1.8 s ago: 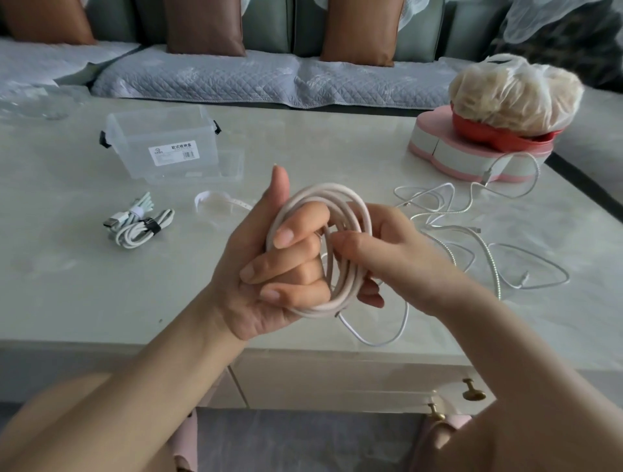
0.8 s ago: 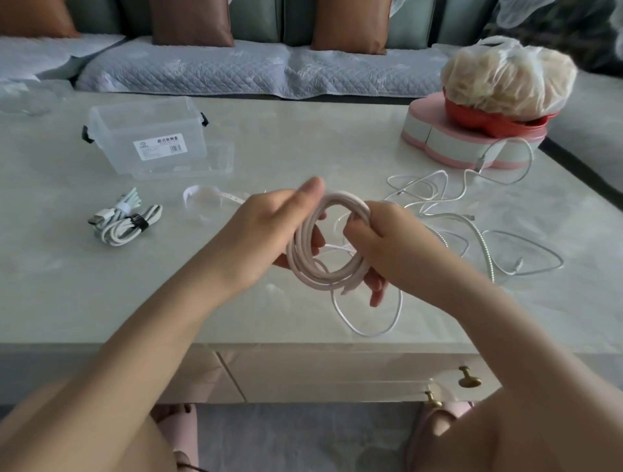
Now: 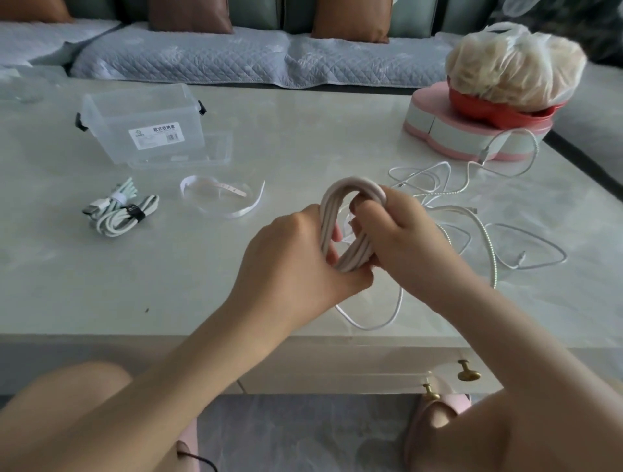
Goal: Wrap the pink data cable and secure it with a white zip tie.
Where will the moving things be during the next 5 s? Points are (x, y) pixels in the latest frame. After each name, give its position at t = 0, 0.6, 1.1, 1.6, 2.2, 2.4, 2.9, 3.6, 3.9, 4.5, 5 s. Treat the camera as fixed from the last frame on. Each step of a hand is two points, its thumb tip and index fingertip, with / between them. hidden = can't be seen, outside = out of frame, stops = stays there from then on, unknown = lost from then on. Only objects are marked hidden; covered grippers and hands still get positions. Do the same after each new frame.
pink data cable: (350, 224) (346, 194) (346, 260) (309, 262) (268, 304) (261, 327) (281, 278) (286, 287) (269, 274) (131, 202) (166, 185)
left hand: (370, 266)/(341, 242) (360, 203)/(344, 212) (346, 252)/(335, 262) (348, 280)/(312, 285) (306, 274)/(304, 322) (305, 312)/(301, 343) (290, 290)/(269, 305) (315, 305)/(280, 313) (289, 282)/(261, 325) (147, 215)/(132, 267) (182, 197)/(165, 248)
right hand: (350, 205)/(366, 223) (342, 192)/(386, 158) (351, 209)/(361, 232) (300, 201)/(346, 237) (268, 207)/(297, 251) (283, 214)/(298, 262) (267, 206)/(270, 209) (288, 242)/(304, 269) (235, 216)/(274, 259) (246, 208)/(243, 207) (262, 213)/(260, 207)

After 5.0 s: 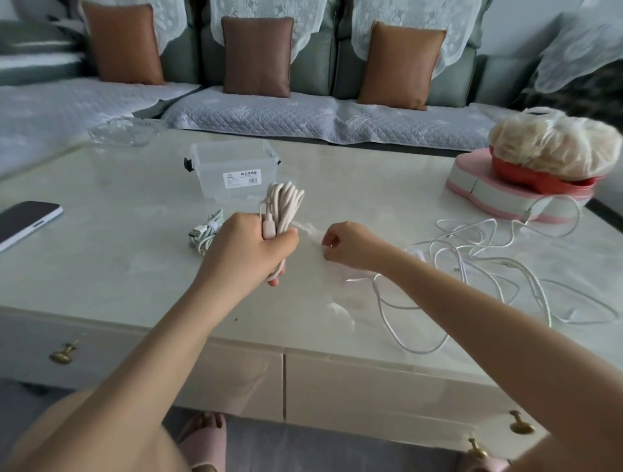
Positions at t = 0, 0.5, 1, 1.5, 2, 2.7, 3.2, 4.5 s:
pink data cable: (279, 220) (333, 226) (381, 228) (404, 243) (392, 234) (398, 243) (389, 243) (383, 255)
white zip tie strap: (323, 247) (360, 232) (419, 246) (416, 274) (418, 276) (369, 226) (362, 223) (401, 252)
left hand: (288, 229)/(272, 268) (343, 235)/(341, 257) (400, 236)/(395, 263) (416, 264)/(405, 194) (409, 256)/(355, 173) (412, 274)/(409, 271) (401, 241)/(395, 264) (403, 246)/(388, 267)
right hand: (328, 249)/(325, 244) (376, 232)/(362, 236) (400, 237)/(403, 226) (409, 243)/(420, 253) (394, 259)/(381, 261) (393, 239)/(395, 278) (387, 232)/(393, 270) (401, 252)/(404, 254)

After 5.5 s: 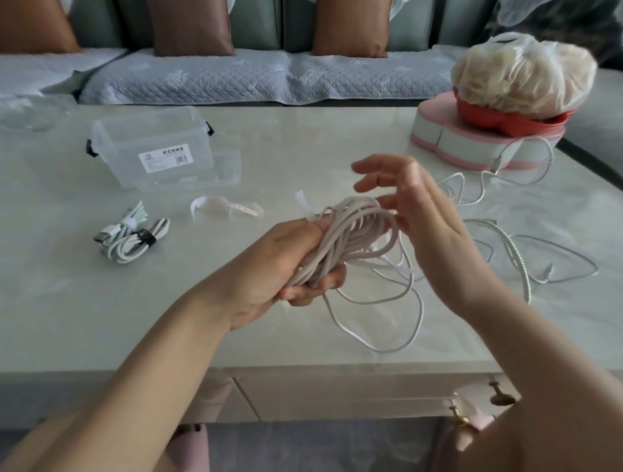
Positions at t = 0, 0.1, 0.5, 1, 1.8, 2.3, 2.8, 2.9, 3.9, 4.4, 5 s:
pink data cable: (346, 238) (340, 250) (358, 258) (365, 252) (363, 308) (350, 296) (352, 293) (357, 293) (390, 328) (392, 328) (378, 323)
white zip tie strap: (308, 208) (374, 274) (389, 283) (384, 265) (380, 321) (385, 290) (380, 287) (380, 288) (393, 310) (381, 308) (369, 304)
left hand: (335, 219)/(347, 260) (341, 225)/(355, 266) (354, 239)/(357, 283) (363, 234)/(375, 266) (373, 292)/(369, 307) (356, 240)/(373, 287) (355, 256)/(364, 282) (356, 264)/(363, 289) (382, 317)/(386, 322) (371, 339)/(377, 316) (383, 285)/(359, 290)
right hand: (390, 158)/(349, 169) (357, 199)/(332, 202) (347, 224)/(361, 230) (380, 190)/(350, 221) (361, 273)/(360, 275) (359, 266)/(360, 275) (377, 302)/(372, 282) (378, 294)/(380, 289) (386, 296)/(379, 295) (369, 296)/(371, 289) (348, 267)/(355, 259)

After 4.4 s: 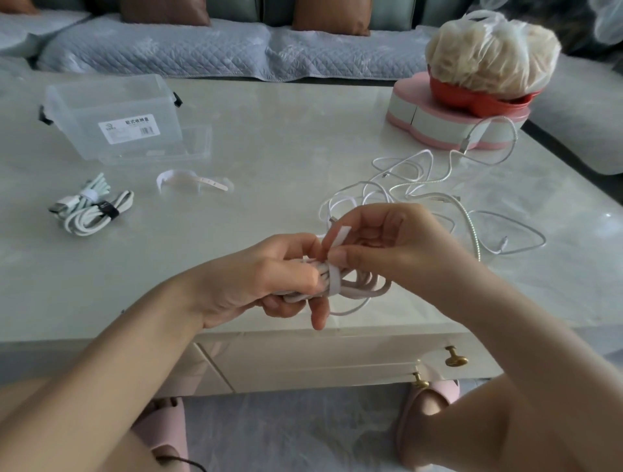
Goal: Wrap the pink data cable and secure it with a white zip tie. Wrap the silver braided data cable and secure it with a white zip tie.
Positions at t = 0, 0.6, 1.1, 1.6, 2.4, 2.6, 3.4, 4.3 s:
pink data cable: (336, 279) (325, 271) (296, 218) (268, 229) (114, 193) (121, 198) (103, 220) (103, 220)
white zip tie strap: (335, 268) (324, 263) (298, 218) (273, 236) hidden hidden (113, 219) (113, 219)
thin white data cable: (375, 193) (375, 193) (375, 193) (375, 193) (375, 193) (375, 193) (325, 214) (345, 227)
left hand: (326, 299)/(337, 281) (338, 248)/(320, 256) (294, 204)/(288, 224) (269, 209)/(274, 221) (102, 205)/(100, 199) (135, 218)/(121, 211) (238, 185)/(229, 190) (326, 188)/(348, 187)
right hand: (328, 261)/(328, 252) (308, 233)/(313, 223) (318, 192)/(313, 191) (283, 206)/(289, 164) (312, 209)/(295, 186) (354, 226)/(312, 205) (364, 233)/(389, 243) (324, 210)/(329, 161)

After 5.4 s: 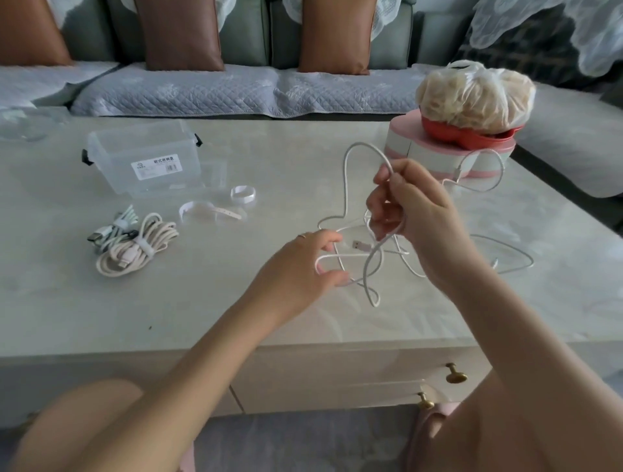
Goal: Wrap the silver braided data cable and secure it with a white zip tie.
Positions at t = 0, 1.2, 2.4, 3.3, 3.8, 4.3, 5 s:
silver braided data cable: (482, 238) (482, 238) (454, 223) (582, 184) (514, 148) (396, 169) (330, 261)
thin white data cable: (360, 229) (319, 168) (387, 202) (375, 196) stops
left hand: (348, 269)/(345, 240) (240, 156)/(256, 151) (383, 208)/(387, 239) (471, 170)/(420, 97) (433, 231)/(412, 262) (360, 190)/(375, 221) (301, 177)/(326, 167)
right hand: (391, 177)/(380, 181) (328, 259)/(320, 221) (482, 178)/(490, 149) (618, 153)/(592, 158) (557, 149)/(539, 141) (444, 211)/(448, 167) (361, 286)/(328, 265)

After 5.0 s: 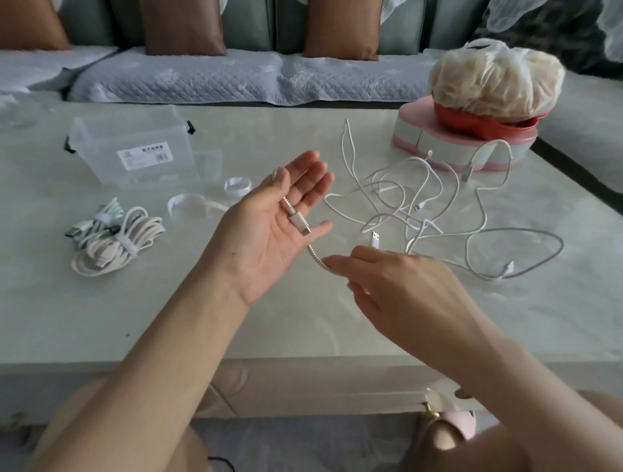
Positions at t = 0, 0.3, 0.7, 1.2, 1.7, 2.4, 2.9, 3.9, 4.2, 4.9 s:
silver braided data cable: (326, 265) (342, 253) (343, 222) (349, 251) (373, 232) (363, 220) (365, 215) (375, 236) (376, 239) (370, 195)
left hand: (294, 168)/(323, 158) (274, 158)/(295, 151) (290, 158)/(304, 180) (343, 208)/(349, 154) (367, 199)/(365, 155) (350, 218)/(362, 222) (357, 196)/(385, 260) (379, 228)/(392, 284) (377, 199)/(361, 273) (366, 165)/(344, 236)
right hand: (362, 292)/(325, 268) (363, 260)/(347, 237) (376, 221)/(366, 218) (373, 233)/(353, 235) (372, 230)/(355, 228) (365, 219)/(350, 214) (369, 205)/(362, 203) (384, 209)/(367, 219) (401, 206)/(363, 232) (396, 173)/(371, 228)

